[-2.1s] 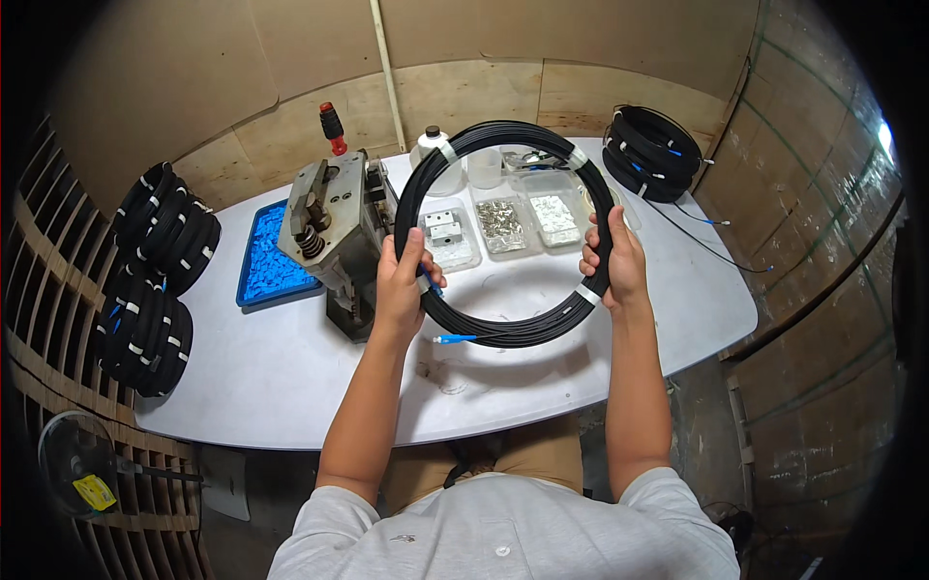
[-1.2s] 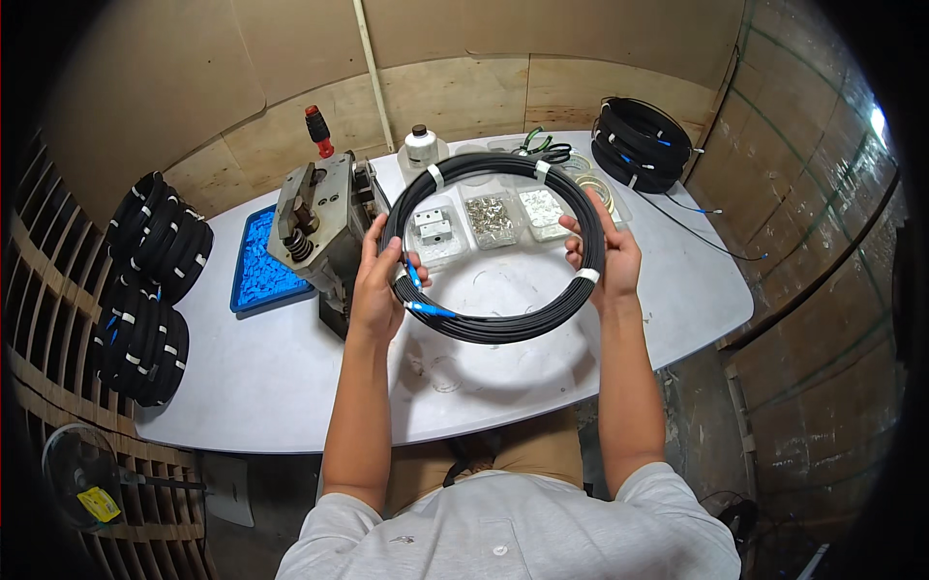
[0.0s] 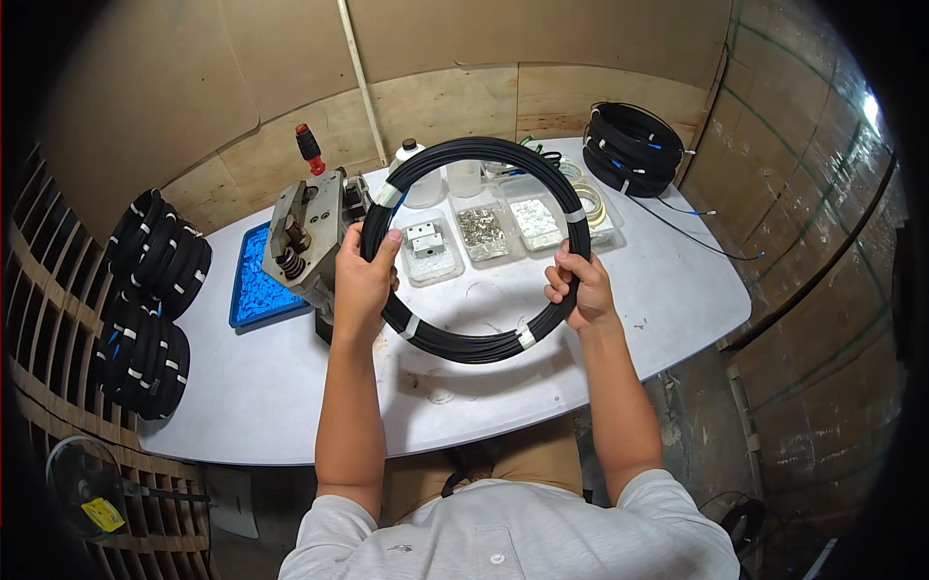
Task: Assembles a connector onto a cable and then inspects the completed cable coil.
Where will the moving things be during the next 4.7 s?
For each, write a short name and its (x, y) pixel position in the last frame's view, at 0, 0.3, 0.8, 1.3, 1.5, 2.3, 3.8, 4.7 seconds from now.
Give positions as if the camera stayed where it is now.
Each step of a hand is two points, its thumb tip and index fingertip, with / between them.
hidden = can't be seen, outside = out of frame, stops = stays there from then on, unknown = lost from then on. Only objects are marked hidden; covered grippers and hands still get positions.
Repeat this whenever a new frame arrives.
black cable coil with white tape and blue connectors: (476, 249) (479, 222) (462, 239) (470, 242) (469, 244) (469, 253) (480, 258) (490, 282)
left hand: (395, 230)/(387, 234) (362, 273)/(367, 252) (383, 272)/(376, 255) (385, 271)/(380, 256) (386, 269)/(380, 255) (387, 270)/(382, 256) (396, 254)/(394, 250) (343, 242)/(401, 256)
right hand: (559, 255)/(565, 252) (564, 265)/(570, 264) (547, 209)/(557, 179) (542, 204)/(551, 191) (539, 205)/(550, 168) (538, 215)/(541, 196) (567, 219)/(563, 198) (590, 262)/(566, 227)

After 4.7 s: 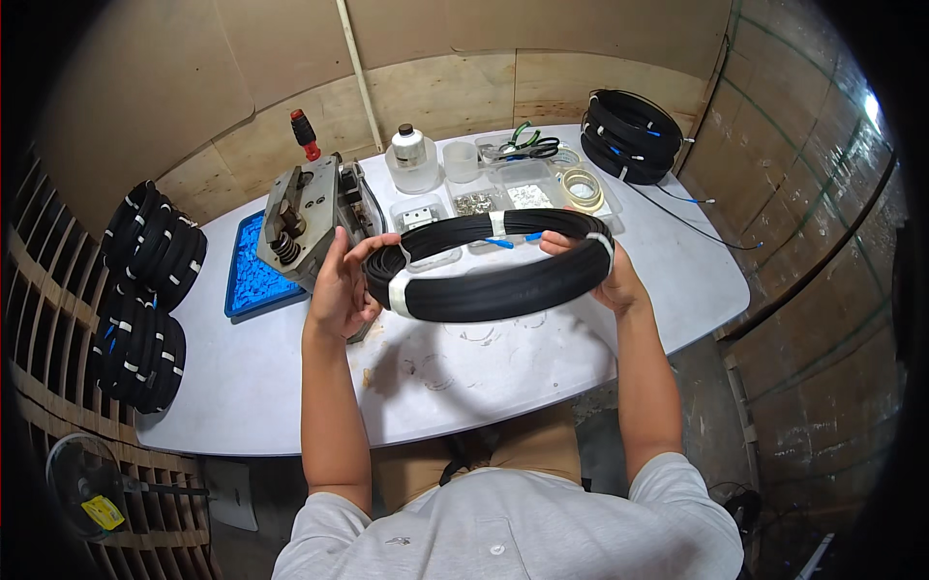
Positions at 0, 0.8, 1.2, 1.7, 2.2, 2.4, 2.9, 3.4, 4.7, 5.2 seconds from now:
black cable coil with white tape and blue connectors: (489, 265) (480, 240) (479, 251) (478, 253) (474, 256) (479, 267) (483, 212) (478, 230) (477, 241) (479, 281)
left hand: (340, 225)/(399, 239) (351, 228)/(393, 250) (406, 262)/(394, 249) (398, 265)/(391, 246) (383, 253)/(368, 226) (363, 242)/(371, 230) (405, 264)/(398, 274) (409, 249)/(403, 263) (353, 238)/(396, 249) (413, 261)/(405, 265)
right hand: (591, 246)/(566, 211) (566, 227)/(561, 222) (576, 222)/(569, 225) (572, 224)/(566, 224) (570, 224)/(559, 214) (592, 221)/(570, 194) (590, 207)/(578, 213) (582, 211)/(570, 225) (589, 211)/(573, 225) (563, 213)/(547, 215)

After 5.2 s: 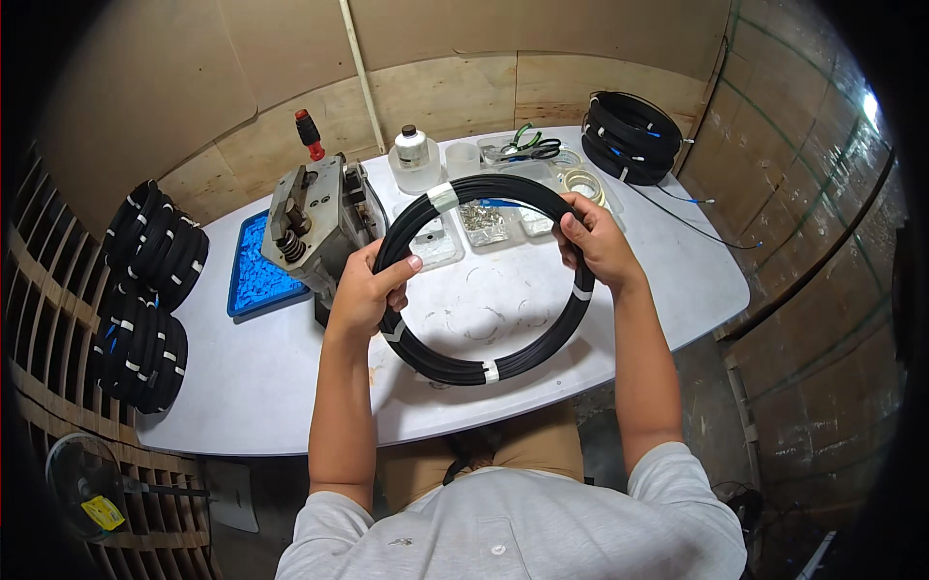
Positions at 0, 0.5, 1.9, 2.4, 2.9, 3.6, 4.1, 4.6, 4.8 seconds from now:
black cable coil with white tape and blue connectors: (483, 280) (468, 245) (483, 239) (479, 245) (476, 255) (497, 222) (486, 238) stops
left hand: (418, 260)/(410, 264) (372, 243)/(382, 257) (380, 239)/(397, 247) (382, 243)/(386, 249) (369, 246)/(373, 233) (408, 255)/(415, 268) (402, 246)/(404, 264) (384, 245)/(404, 258) (393, 252)/(405, 266)
right hand: (565, 213)/(549, 215) (584, 230)/(557, 241) (600, 225)/(579, 234) (585, 225)/(568, 228) (591, 240)/(578, 196) (592, 228)/(584, 237) (599, 226)/(575, 235) (600, 222)/(582, 239) (602, 222)/(583, 239)

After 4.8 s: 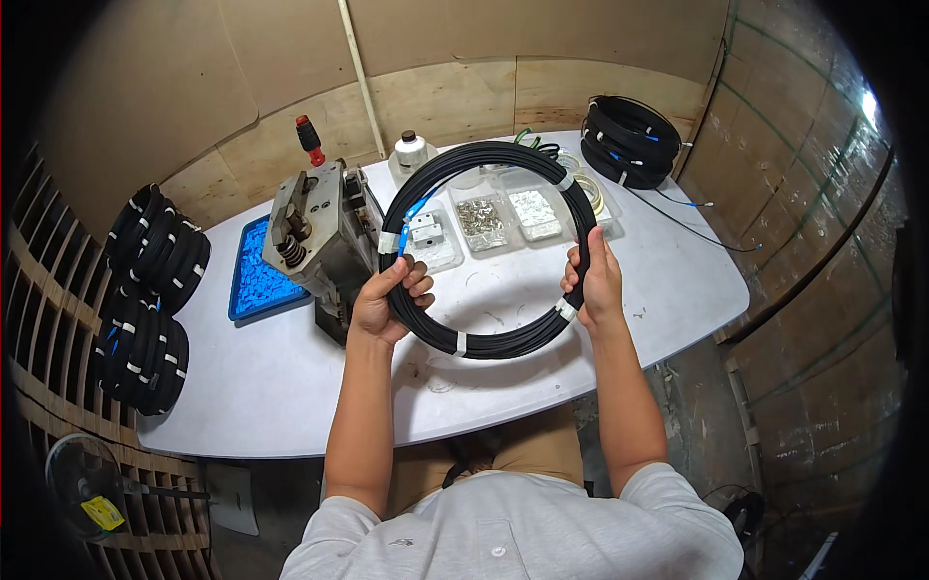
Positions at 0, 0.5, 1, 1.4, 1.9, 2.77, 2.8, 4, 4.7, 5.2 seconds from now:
black cable coil with white tape and blue connectors: (488, 249) (486, 251) (483, 250) (487, 238) (487, 249) (477, 251) (476, 250) (484, 245) (481, 246) (485, 187)
left hand: (393, 257)/(404, 271) (383, 245)/(398, 252) (346, 243)/(391, 247) (387, 246)/(396, 248) (410, 248)/(400, 241) (385, 251)/(373, 224) (383, 251)/(373, 224) (368, 245)/(399, 244) (376, 238)/(392, 249) (427, 268)/(425, 252)
right hand: (600, 226)/(581, 244) (600, 230)/(578, 230) (579, 253)/(579, 216) (599, 224)/(577, 229) (600, 223)/(583, 209) (584, 244)/(581, 205) (584, 249)/(581, 205) (590, 226)/(573, 230) (561, 243)/(565, 238) (546, 260)/(559, 247)

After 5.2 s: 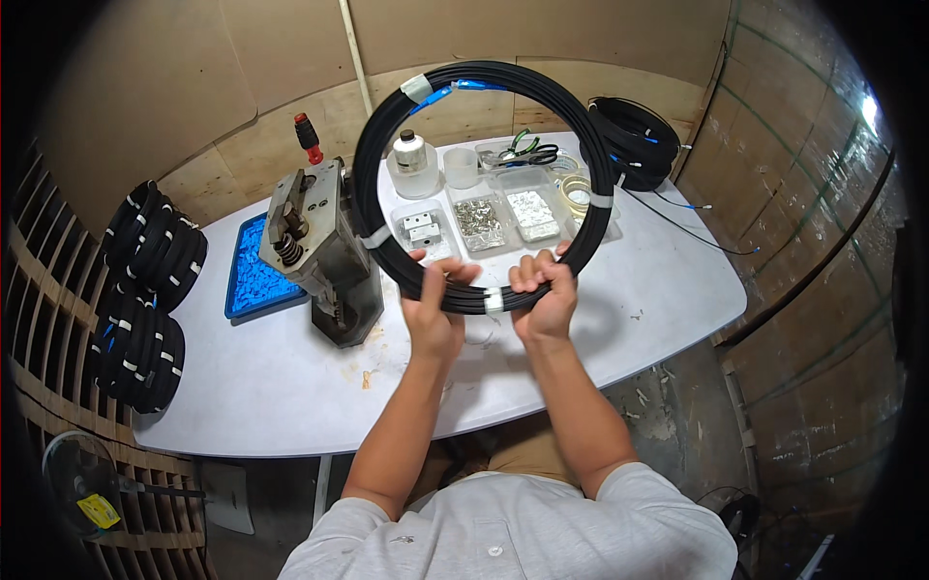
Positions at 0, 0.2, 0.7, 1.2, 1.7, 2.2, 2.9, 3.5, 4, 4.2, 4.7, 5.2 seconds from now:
black cable coil with white tape and blue connectors: (482, 187) (465, 199) (467, 245) (473, 245) (472, 269) (477, 239) (480, 248) (479, 253) (480, 255) (481, 253) (480, 273) (488, 234)
left hand: (422, 267)/(421, 252) (392, 251)/(386, 251) (376, 245)/(385, 252) (351, 248)/(376, 227) (347, 247)/(375, 236) (383, 244)/(392, 258) (384, 248)/(393, 235) (381, 251)/(389, 239) (379, 260)/(372, 231) (378, 265)/(375, 234) (364, 248)/(393, 242) (401, 263)/(414, 276)
right hand: (543, 260)/(555, 247) (580, 246)/(549, 223) (578, 225)/(560, 231) (587, 231)/(582, 207) (564, 256)/(569, 216) (584, 224)/(563, 234) (585, 218)/(565, 230) (582, 214)/(563, 232) (584, 216)/(564, 232) (585, 216)/(566, 233) (598, 232)/(578, 209) (590, 224)/(576, 217)

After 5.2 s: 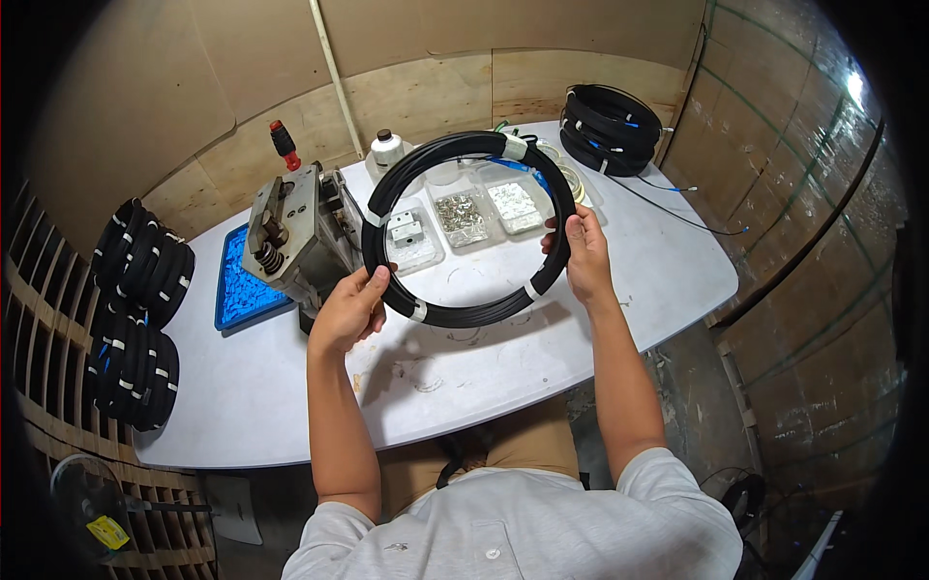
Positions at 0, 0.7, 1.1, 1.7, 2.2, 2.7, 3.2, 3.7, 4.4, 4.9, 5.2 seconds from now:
black cable coil with white tape and blue connectors: (469, 229) (465, 238) (464, 242) (466, 242) (466, 242) (465, 244) (464, 244) (466, 244) (478, 285) (448, 242) (448, 246)
left hand: (383, 264)/(398, 276) (390, 255)/(386, 257) stops
right hand: (572, 213)/(559, 206) (558, 212)/(556, 205) (556, 213)/(552, 208) (558, 212)/(555, 205) (557, 213)/(554, 205) (557, 215)/(554, 208) (553, 217)/(553, 210) (542, 232)/(554, 207) (531, 233)/(515, 184) (564, 207)/(539, 201) (551, 214)/(539, 214)

